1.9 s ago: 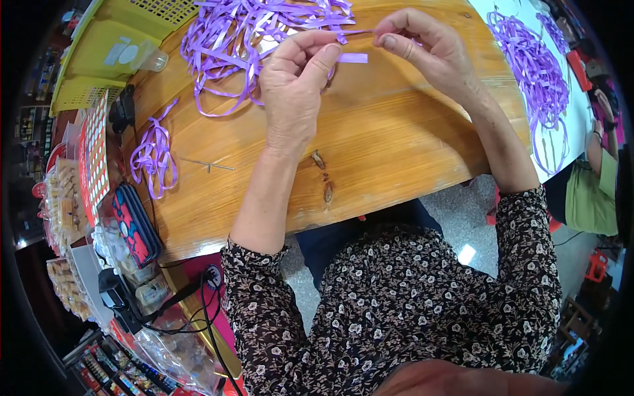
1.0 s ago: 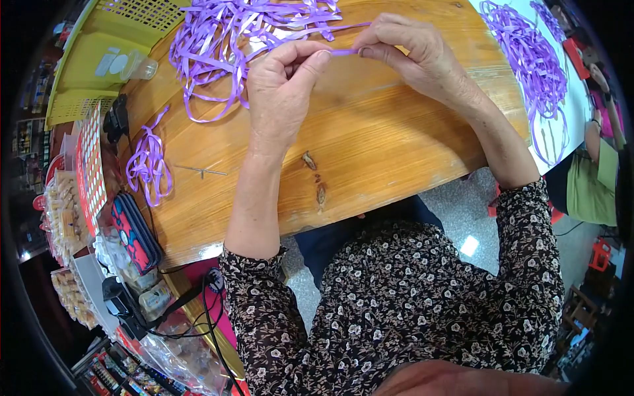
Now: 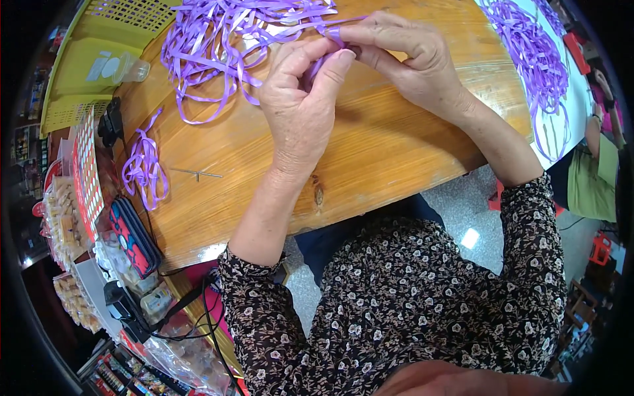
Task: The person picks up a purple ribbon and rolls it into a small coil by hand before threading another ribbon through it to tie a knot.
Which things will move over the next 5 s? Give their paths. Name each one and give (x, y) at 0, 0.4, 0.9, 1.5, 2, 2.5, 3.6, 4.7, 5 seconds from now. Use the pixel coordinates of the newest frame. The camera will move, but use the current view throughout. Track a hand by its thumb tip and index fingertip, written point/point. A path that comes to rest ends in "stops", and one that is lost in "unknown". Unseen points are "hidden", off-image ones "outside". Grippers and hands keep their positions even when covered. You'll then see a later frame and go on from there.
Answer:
purple satin ribbon: (334, 40) (336, 43) (344, 67) (342, 55) (338, 48) (344, 51) (341, 45) (356, 50) (351, 50)
right hand: (356, 52)/(341, 32) (351, 44)/(342, 33) (375, 55)/(361, 51) (370, 62)/(364, 46) (363, 52)/(355, 49) (370, 43)/(361, 47) (369, 47)/(368, 36) (379, 40)/(371, 35) (375, 38)/(368, 37)

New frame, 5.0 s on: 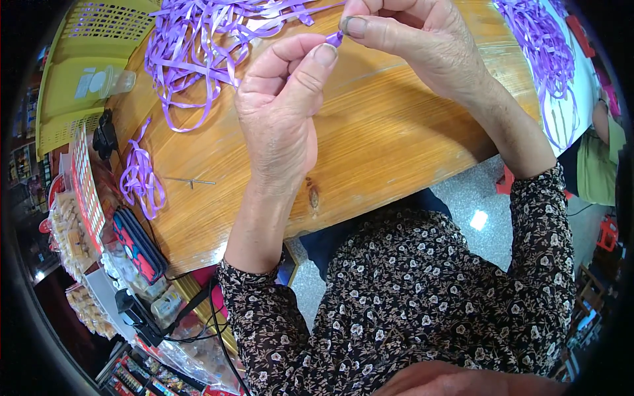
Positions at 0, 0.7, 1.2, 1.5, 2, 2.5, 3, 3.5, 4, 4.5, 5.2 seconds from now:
purple satin ribbon: (335, 40) (340, 41) (339, 45) (335, 43) (327, 38) (321, 40) (279, 99) (254, 73) (323, 65) (271, 25) (333, 14)
left hand: (315, 52)/(321, 38) (318, 49)/(324, 37) (320, 50)/(323, 40) (320, 51)/(321, 42) (310, 48)/(312, 42) (299, 44)/(304, 37) (118, 85)/(130, 59) (89, 139)/(95, 122) (197, 66)/(168, 55) (217, 57)/(212, 54) (331, 18)/(333, 13)
right hand: (361, 24)/(353, 23) (366, 53)/(331, 3) (375, 45)/(377, 33) (374, 35)/(372, 25) (365, 35)/(350, 8) (366, 33)/(359, 26) (343, 107)/(335, 104) (373, 34)/(357, 34) (370, 31)/(354, 30) outside outside

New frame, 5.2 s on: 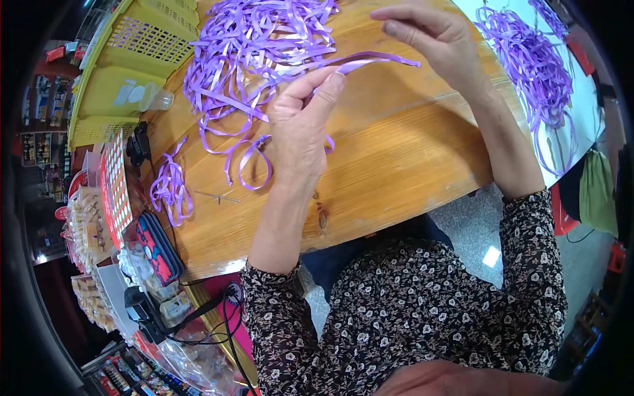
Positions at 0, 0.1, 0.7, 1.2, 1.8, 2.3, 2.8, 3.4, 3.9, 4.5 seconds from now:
purple satin ribbon: (339, 72) (342, 74) (344, 71) (339, 92) (321, 71) (311, 88) (317, 83) (344, 75) (339, 84) (338, 133)
left hand: (337, 77)/(339, 71) (340, 79)/(341, 72) (331, 82)/(331, 75) (325, 83)/(325, 74) (311, 87)/(314, 76) (303, 86)/(308, 82) (314, 85)/(320, 81) (335, 85)/(335, 75) (333, 90)/(333, 82) (335, 94)/(336, 92)
right hand: (388, 29)/(374, 17) (396, 19)/(384, 8) (374, 72)/(359, 58) (362, 98)/(357, 94) (344, 77)/(326, 67) (339, 92)/(324, 84) (338, 94)/(346, 89) (354, 80)/(351, 63) (353, 89)/(344, 78) (355, 98)/(348, 90)

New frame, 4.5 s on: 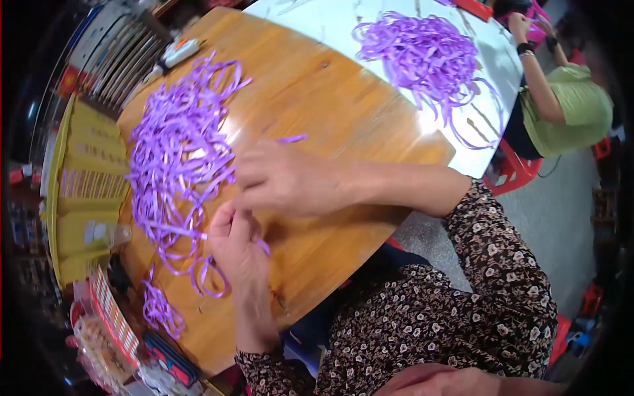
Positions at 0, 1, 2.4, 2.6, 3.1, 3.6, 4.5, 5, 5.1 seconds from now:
purple satin ribbon: (256, 238) (251, 211) (239, 189) (240, 190) (243, 190) (237, 212) (251, 196) (237, 182) (233, 187)
left hand: (242, 205)/(243, 202) (255, 210)/(251, 208) (241, 197)/(238, 193) (243, 197)/(239, 194) (240, 199)/(242, 193) (248, 197)/(243, 191) (235, 194)/(232, 190) (245, 195)/(239, 188) (245, 196)/(238, 188)
right hand: (255, 205)/(247, 202) (263, 210)/(260, 194) (248, 185)/(248, 186) (251, 188)/(250, 187) (248, 181)/(250, 185) (246, 173)/(242, 173) (268, 200)/(259, 201) (257, 183)/(239, 176) (257, 193)/(242, 194)

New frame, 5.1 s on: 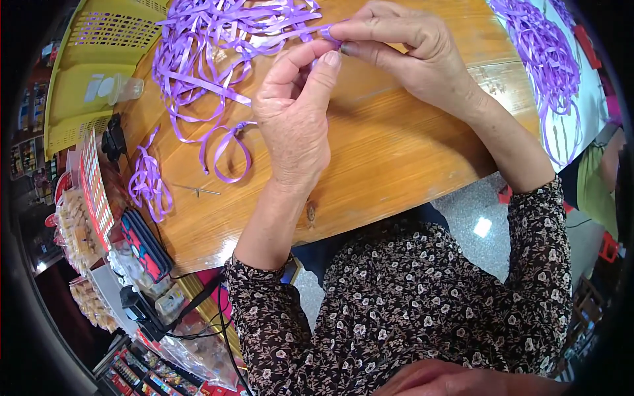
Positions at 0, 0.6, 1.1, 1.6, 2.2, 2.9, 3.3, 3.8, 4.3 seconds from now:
purple satin ribbon: (329, 37) (337, 43) (344, 58) (348, 63) (346, 51) (345, 52) (351, 58) (353, 45) (352, 46)
left hand: (335, 57)/(329, 45) (333, 56)/(331, 47) (341, 58)/(345, 54) (351, 69)/(353, 61) (345, 58)/(341, 51) (337, 64)/(334, 50) (344, 66)/(343, 50) (347, 68)/(339, 45) (336, 58)/(340, 48)
right hand: (362, 57)/(348, 46) (361, 50)/(340, 28) (375, 49)/(350, 35) (382, 61)/(351, 29) (368, 47)/(359, 40) (376, 51)/(368, 37) (382, 67)/(376, 55) (377, 33)/(369, 31) (377, 26)/(369, 30)

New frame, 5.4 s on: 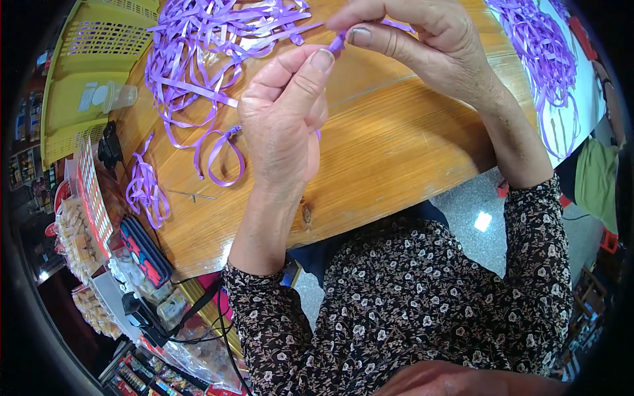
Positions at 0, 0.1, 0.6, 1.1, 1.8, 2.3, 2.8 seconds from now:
purple satin ribbon: (337, 45) (332, 45) (333, 60) (327, 49) (332, 46) (298, 91) (265, 127)
left hand: (320, 59)/(328, 49) (317, 58)/(325, 49) (327, 62)/(329, 56) (311, 61)/(310, 56) (308, 57)/(309, 52) (274, 61)/(245, 34) (269, 127)/(260, 113)
right hand: (364, 41)/(349, 23) (371, 51)/(351, 25) (377, 54)/(353, 42) (367, 43)/(362, 34) (354, 52)/(336, 25) outside (292, 118)/(273, 107)

